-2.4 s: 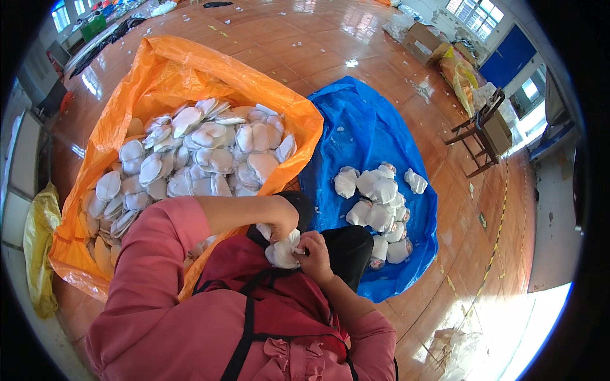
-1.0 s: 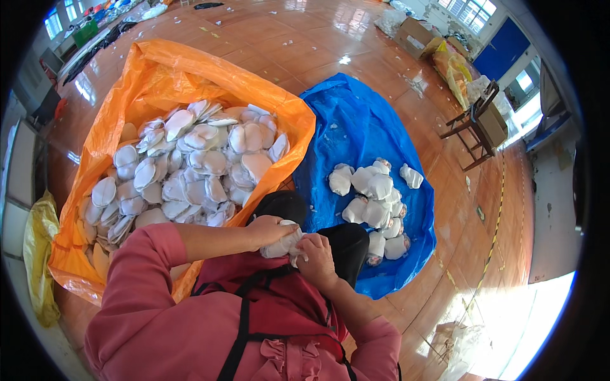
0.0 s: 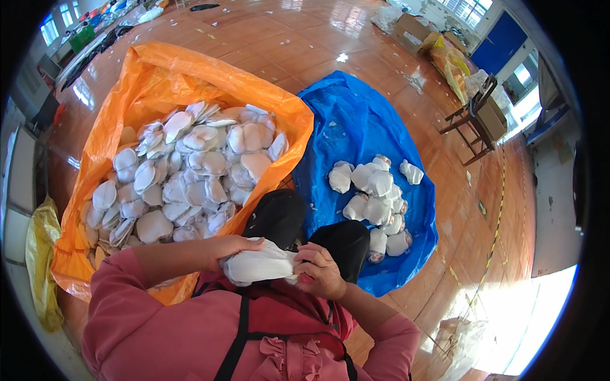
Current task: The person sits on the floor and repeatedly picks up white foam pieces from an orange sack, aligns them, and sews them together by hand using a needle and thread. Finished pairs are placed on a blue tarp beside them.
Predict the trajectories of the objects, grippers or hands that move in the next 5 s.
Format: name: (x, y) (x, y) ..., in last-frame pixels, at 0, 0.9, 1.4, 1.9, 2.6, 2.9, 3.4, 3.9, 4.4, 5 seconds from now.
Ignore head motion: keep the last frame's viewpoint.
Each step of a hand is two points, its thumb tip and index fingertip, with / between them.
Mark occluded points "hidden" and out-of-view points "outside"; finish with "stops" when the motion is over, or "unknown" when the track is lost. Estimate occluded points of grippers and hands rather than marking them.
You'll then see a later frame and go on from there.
white plush toy skin with grey head: (261, 264) (267, 263) (269, 255) (267, 246) (277, 247) (275, 241) (290, 259) (300, 263) (286, 231) (297, 246)
left hand: (264, 238)/(271, 253) (258, 251)/(265, 262) (253, 224)/(272, 238) (250, 219)/(271, 229) (257, 233)/(272, 239) (257, 231)/(272, 232) (278, 267)/(280, 260) (285, 280)/(289, 266) (261, 228)/(276, 224) (275, 249)/(286, 244)
right hand: (296, 280)/(297, 272) (293, 255)/(300, 250) (312, 261)/(298, 246) (285, 251)/(294, 245) (307, 253)/(310, 235) (295, 248)/(309, 231) (307, 240)/(316, 235) (318, 240)/(329, 239) (309, 242)/(313, 230) (315, 239)/(317, 228)

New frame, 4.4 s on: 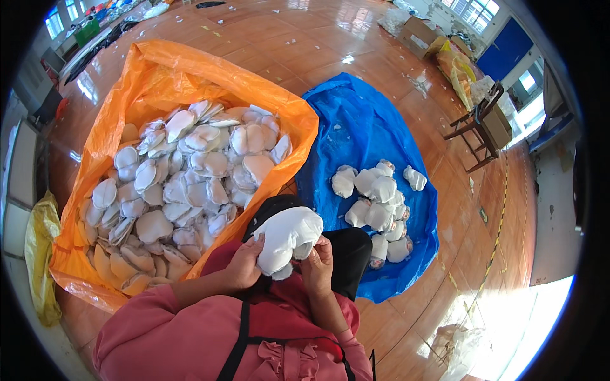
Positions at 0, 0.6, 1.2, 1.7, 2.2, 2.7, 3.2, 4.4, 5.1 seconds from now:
white plush toy skin with grey head: (287, 239) (297, 254) (304, 260) (290, 267) (272, 249) (282, 272) (288, 268) (299, 274) (304, 242)
left hand: (262, 235)/(277, 231) (276, 256)/(286, 251) (288, 282)/(293, 270) (260, 265)/(268, 258) (260, 266)/(265, 254) (277, 277)/(278, 277) (285, 268)/(290, 278) (295, 289)/(300, 284) (294, 249)/(295, 247)
right hand: (310, 250)/(314, 238) (316, 247)/(319, 236) (326, 246)/(321, 238) (315, 255)/(301, 246) (291, 255)/(290, 247) (289, 242)/(282, 237) (295, 232)/(289, 229) (301, 234)/(300, 226) (322, 257)/(322, 251)

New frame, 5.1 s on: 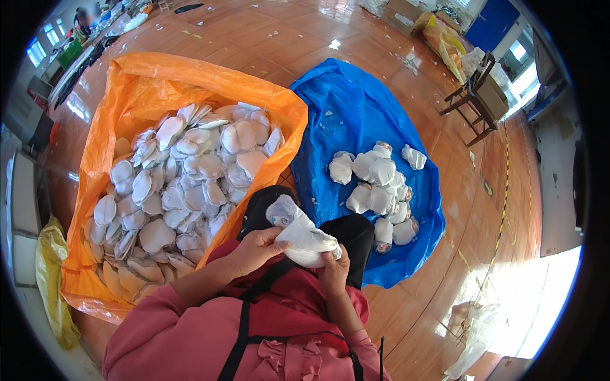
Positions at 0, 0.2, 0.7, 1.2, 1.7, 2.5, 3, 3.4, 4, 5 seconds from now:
white plush toy skin with grey head: (302, 235) (298, 230) (297, 243) (311, 252) (298, 251) (292, 252) (302, 233) (328, 228) (349, 141) (349, 141)
left hand: (291, 245)/(293, 242) (289, 248)/(296, 230) (283, 249)/(286, 246) (289, 247)/(298, 222) (295, 246)/(303, 218) (304, 250)/(306, 231) (296, 216)/(298, 209) (286, 224)/(288, 220) (198, 259)/(201, 260) (143, 242)/(136, 236)
right hand: (322, 249)/(322, 243) (309, 256)/(310, 238) (303, 264)/(299, 244) (312, 261)/(309, 247) (301, 257)/(297, 237) (319, 237)/(301, 235) (311, 241)/(315, 227) (335, 233)/(331, 227) (347, 227)/(348, 220) (332, 241)/(330, 236)

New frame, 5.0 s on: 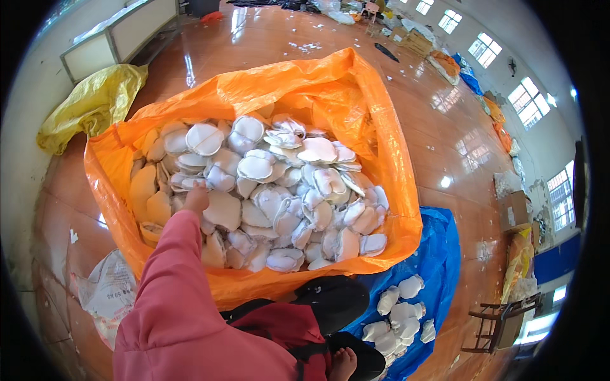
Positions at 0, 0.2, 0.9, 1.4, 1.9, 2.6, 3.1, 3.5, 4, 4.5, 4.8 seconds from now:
flat white inside-out fabric piece: (191, 183) (193, 182) (365, 287) (371, 338) (374, 338) (374, 345) (351, 351) (355, 356) (362, 364) (354, 362) (357, 368)
left hand: (202, 194)/(202, 182) (201, 190)/(197, 188) (325, 270)/(330, 272) (346, 327)/(350, 307) (342, 334)/(357, 334) (361, 358)/(384, 358) (352, 350)/(361, 346) (362, 346)/(373, 339) (362, 345)/(361, 344) (354, 345)/(361, 335) (349, 356)/(355, 353)
right hand: (347, 350)/(348, 345) (345, 353)/(345, 348) (355, 335)/(359, 320) (369, 350)/(374, 331) (362, 351)/(368, 337) (355, 343)/(362, 335) (342, 348)/(353, 339) (355, 352)/(357, 340) (365, 356)/(359, 339) (359, 353)/(352, 338) (355, 353)/(352, 338)

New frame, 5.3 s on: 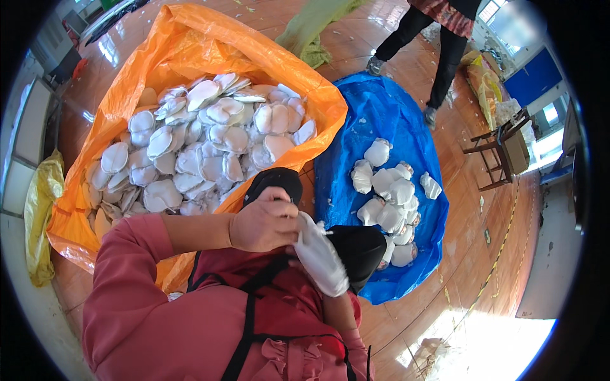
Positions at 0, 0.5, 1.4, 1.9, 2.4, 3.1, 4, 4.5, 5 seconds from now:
flat white inside-out fabric piece: (319, 254) (310, 243) (303, 236) (297, 253) (294, 257) (306, 237) (292, 268) stops
left hand: (291, 242)/(292, 237) (270, 257)/(279, 253) (307, 258)/(321, 240) (282, 277)/(283, 263) (285, 277)/(279, 268) (315, 250)/(307, 242) (286, 277)/(301, 273) (288, 272)/(303, 263) (289, 276)/(300, 264)

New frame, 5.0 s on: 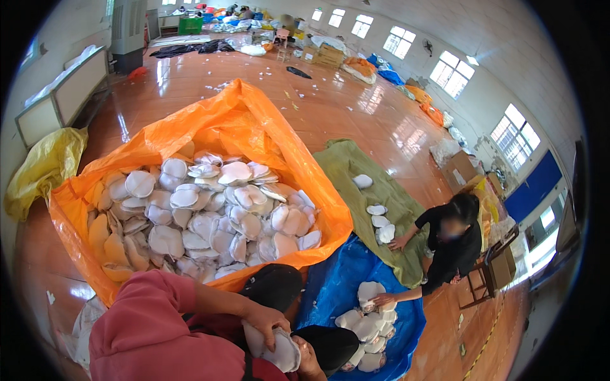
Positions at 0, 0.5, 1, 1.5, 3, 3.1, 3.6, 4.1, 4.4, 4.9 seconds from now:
flat white inside-out fabric piece: (274, 347) (265, 343) (255, 343) (258, 353) (267, 344) (267, 344) (271, 321) (263, 308) (264, 310) (262, 318)
left hand: (270, 349)/(280, 343) (278, 341)/(284, 341) (263, 340)/(269, 336) (242, 354)/(264, 344) (254, 349)/(271, 336) (254, 347)/(271, 334) (265, 322)/(272, 305) (257, 317)/(261, 293) (257, 313)/(261, 290) (250, 313)/(256, 304)
right hand: (296, 346)/(282, 342) (284, 351)/(277, 340) (269, 346)/(269, 337) (261, 367)/(267, 342) (261, 355)/(269, 336) (261, 355)/(270, 335) (268, 327)/(282, 311) (261, 312)/(270, 297) (265, 324)/(272, 298) (260, 329)/(269, 305)

